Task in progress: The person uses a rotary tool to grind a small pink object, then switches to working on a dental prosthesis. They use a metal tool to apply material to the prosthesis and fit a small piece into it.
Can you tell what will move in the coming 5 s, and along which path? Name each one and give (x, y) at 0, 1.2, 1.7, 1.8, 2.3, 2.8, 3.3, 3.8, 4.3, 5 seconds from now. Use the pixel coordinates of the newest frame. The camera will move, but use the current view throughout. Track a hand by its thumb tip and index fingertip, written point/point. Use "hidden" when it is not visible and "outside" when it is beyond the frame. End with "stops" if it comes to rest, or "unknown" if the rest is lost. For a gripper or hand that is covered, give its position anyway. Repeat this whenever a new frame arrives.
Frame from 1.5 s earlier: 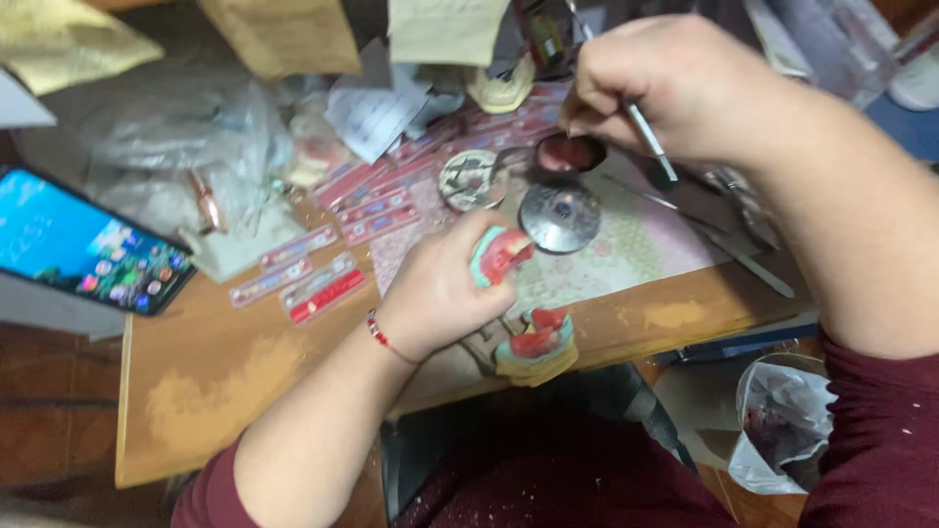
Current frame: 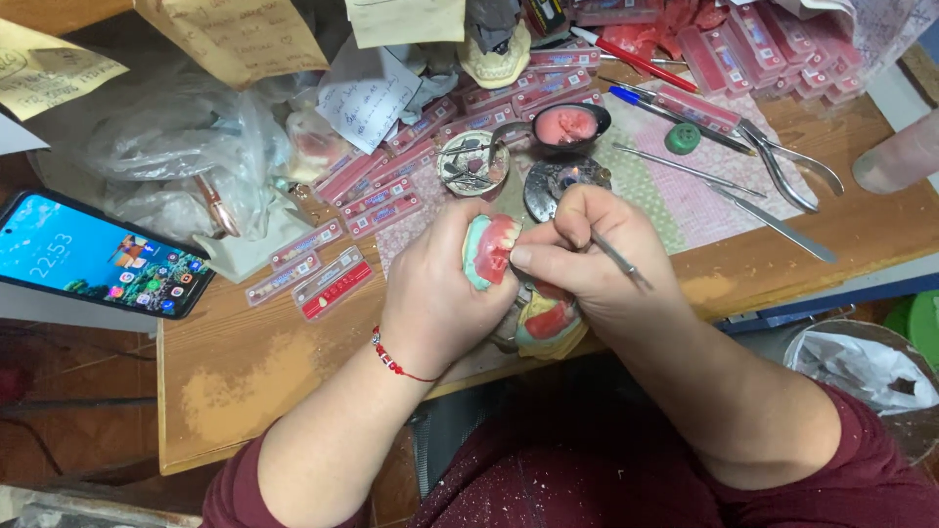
dental articulator with pink wax denture casts: (521, 290) (526, 292) (520, 285) (520, 284) (519, 283) (519, 284) (536, 306) (517, 280) (501, 290) (483, 281)
metal wax carving tool: (613, 255) (601, 257) (696, 216) (728, 133) (674, 119) (537, 217) (484, 232) (648, 81) (645, 77) (687, 198)
left hand: (511, 258)/(489, 208) (517, 261)/(493, 216) (504, 265)/(492, 210) (503, 263)/(493, 211) (503, 266)/(491, 208) (506, 268)/(490, 207) (514, 266)/(490, 188) (503, 263)/(493, 205) (489, 274)/(505, 219) (475, 271)/(483, 214)
right hand: (526, 250)/(572, 237) (530, 257)/(569, 246) (618, 205)/(655, 182) (670, 140)/(704, 122) (612, 106)/(659, 103) (518, 261)/(526, 244) (499, 259)/(485, 247) (585, 96)/(632, 91) (608, 100)/(640, 88) (690, 195)/(690, 182)

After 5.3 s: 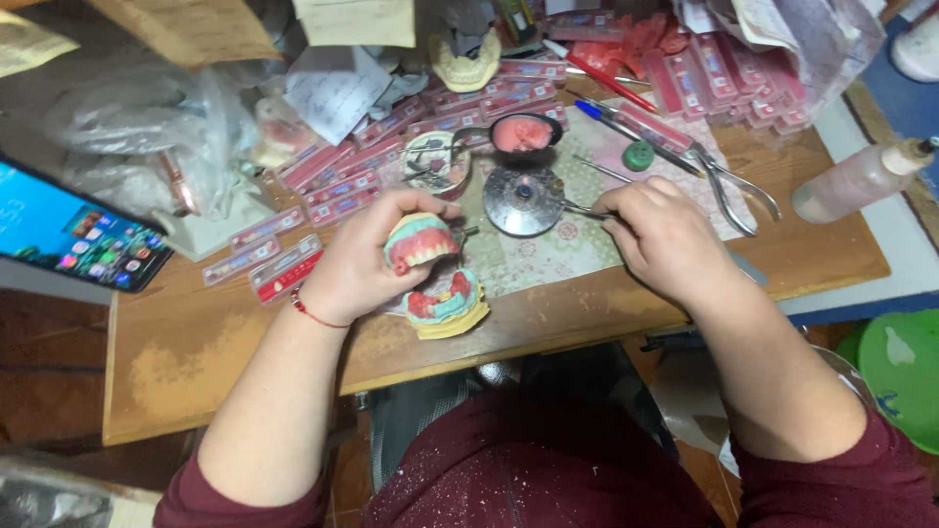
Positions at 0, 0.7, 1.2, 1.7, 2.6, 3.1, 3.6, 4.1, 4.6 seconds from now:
clear denture tooth case with red label: (286, 268) (286, 268) (280, 311) (283, 302) hidden hidden hidden hidden hidden
left hand: (435, 266)/(435, 209) (213, 328)/(197, 294) (233, 346)/(240, 329) (256, 346)/(252, 343) outside unknown
right hand: (605, 228)/(604, 211) (420, 415)/(389, 399) (279, 434)/(267, 324) (284, 433)/(272, 325) (154, 477)/(156, 423) (542, 391)/(537, 379) (644, 420)/(629, 406) outside outside

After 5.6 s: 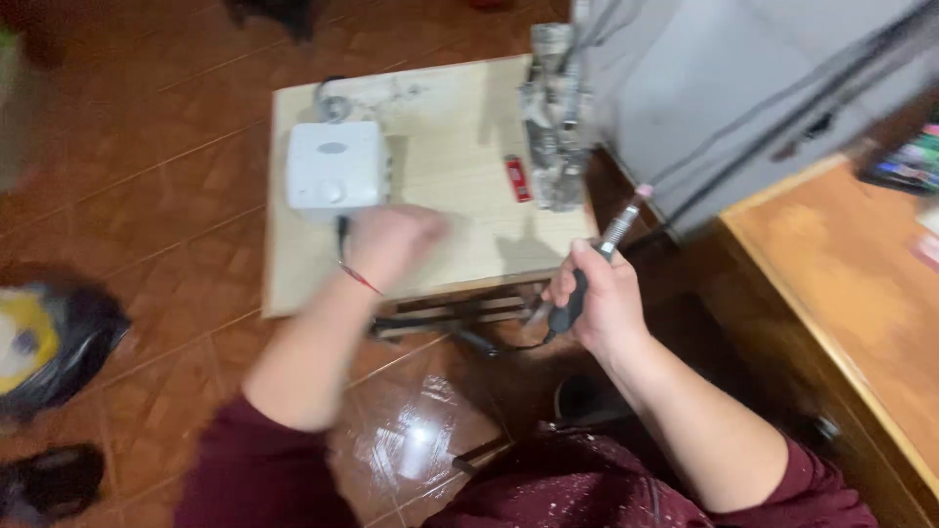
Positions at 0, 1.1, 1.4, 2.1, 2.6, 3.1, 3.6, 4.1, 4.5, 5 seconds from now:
black rotary handpiece with pink bur: (590, 271) (592, 366) (593, 354) (590, 373) (581, 374) (577, 369) stops
left hand: (437, 242)/(436, 243) (570, 366)/(572, 351) (572, 364)/(566, 352) (566, 372)/(558, 362) (567, 375)/(561, 365) (558, 374)/(553, 366) (557, 370)/(551, 364) (557, 371)/(552, 364) (556, 374)/(548, 367) (562, 368)/(554, 366)
right hand: (575, 246)/(563, 254) (567, 355)/(572, 365) (569, 352)/(566, 364) (561, 385)/(580, 371) (557, 383)/(572, 378) (552, 379)/(569, 377) (551, 379)/(574, 371) (549, 381)/(586, 373) (550, 382)/(586, 373) (550, 376)/(565, 378)

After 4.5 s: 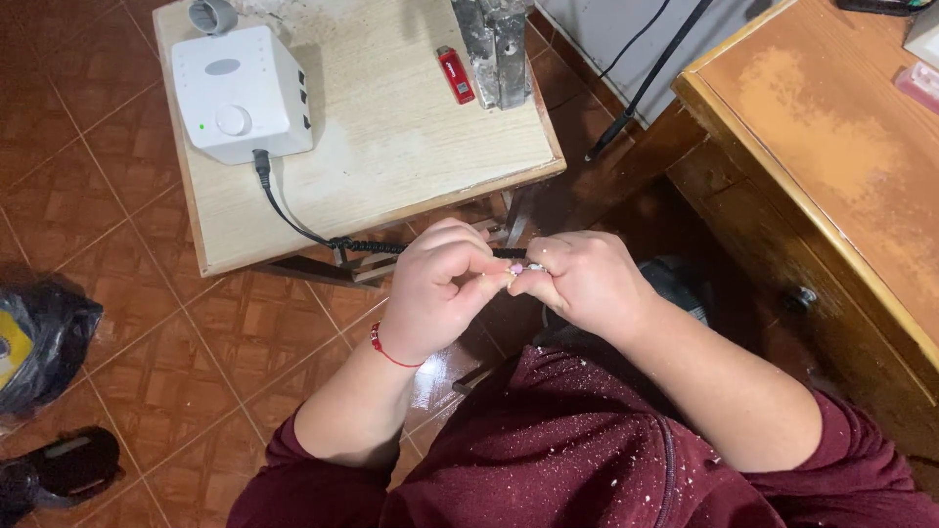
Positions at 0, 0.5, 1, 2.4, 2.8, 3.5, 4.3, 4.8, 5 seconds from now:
right hand: (508, 290)/(548, 274) (507, 283)/(526, 283) (511, 286)/(525, 277) (514, 308)/(544, 284) (514, 303)/(540, 282) (514, 298)/(542, 280) (513, 299)/(546, 291) (512, 293)/(549, 287) (511, 295)/(549, 284)

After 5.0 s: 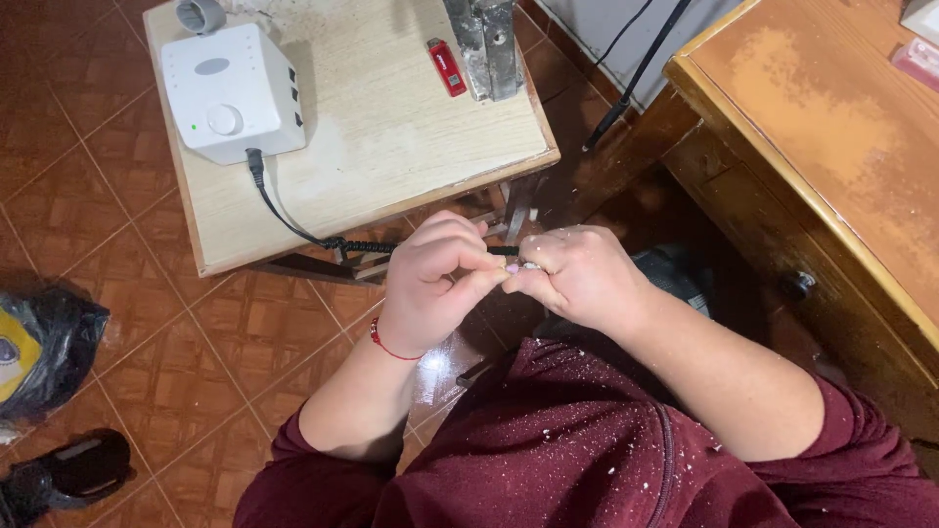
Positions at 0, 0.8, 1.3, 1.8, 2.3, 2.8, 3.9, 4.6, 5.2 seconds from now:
black rotary handpiece with pink bur: (534, 267) (536, 268) (538, 270) (534, 272) (535, 270) (573, 269) (586, 262) (581, 247) (590, 254)
small artificial tooth: (505, 270) (506, 274) (509, 278) (505, 276) (509, 274) (508, 266) (531, 274) (519, 259) (531, 270)
left hand: (501, 272)/(493, 270) (508, 280)/(497, 276) (506, 281)/(497, 277) (510, 280)/(498, 276) (506, 277)/(499, 274) (510, 281)/(500, 281) (527, 283)/(524, 274) (516, 269)/(519, 251) (525, 277)/(528, 259)
right hand: (504, 286)/(541, 274) (507, 299)/(532, 276) (507, 297)/(541, 272) (505, 293)/(534, 281) (506, 287)/(534, 276) (524, 283)/(518, 268) (540, 270)/(539, 272) (530, 261)/(541, 257) (539, 269)/(560, 261)

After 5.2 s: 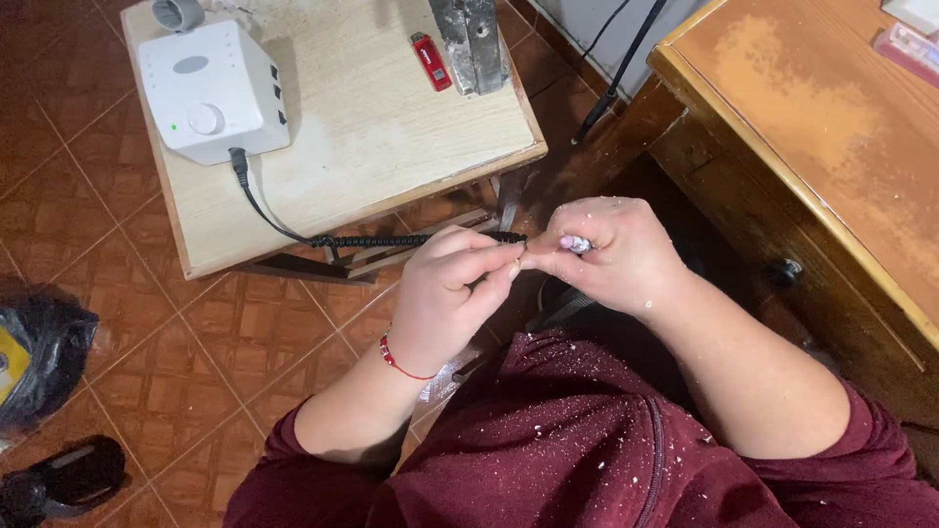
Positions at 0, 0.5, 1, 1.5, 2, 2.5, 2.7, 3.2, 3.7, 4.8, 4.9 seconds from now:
black rotary handpiece with pink bur: (578, 245) (552, 258) (535, 258) (537, 255) (532, 252) (533, 253) (533, 255) (535, 251) (559, 236) (538, 275) (538, 277)
small artificial tooth: (519, 263) (504, 258) (504, 260) (504, 258) (500, 256) (504, 255) (504, 255) (504, 248) (509, 249) (506, 284) (507, 285)
left hand: (513, 270)/(516, 252) (500, 264)/(502, 246) (501, 266)/(505, 248) (501, 264)/(503, 245) (497, 261)/(499, 241) (503, 261)/(504, 243) (504, 261)/(506, 242) (501, 255)/(500, 237) (507, 258)/(499, 245) (509, 288)/(492, 283) (511, 291)/(493, 286)
right hand: (527, 261)/(548, 253) (513, 275)/(533, 264) (498, 279)/(527, 264) (500, 274)/(537, 259) (499, 270)/(538, 256) (497, 266)/(529, 262) (497, 267)/(530, 262) (503, 256)/(526, 256) (516, 251)/(515, 259) (509, 306)/(526, 274) (507, 312)/(526, 275)

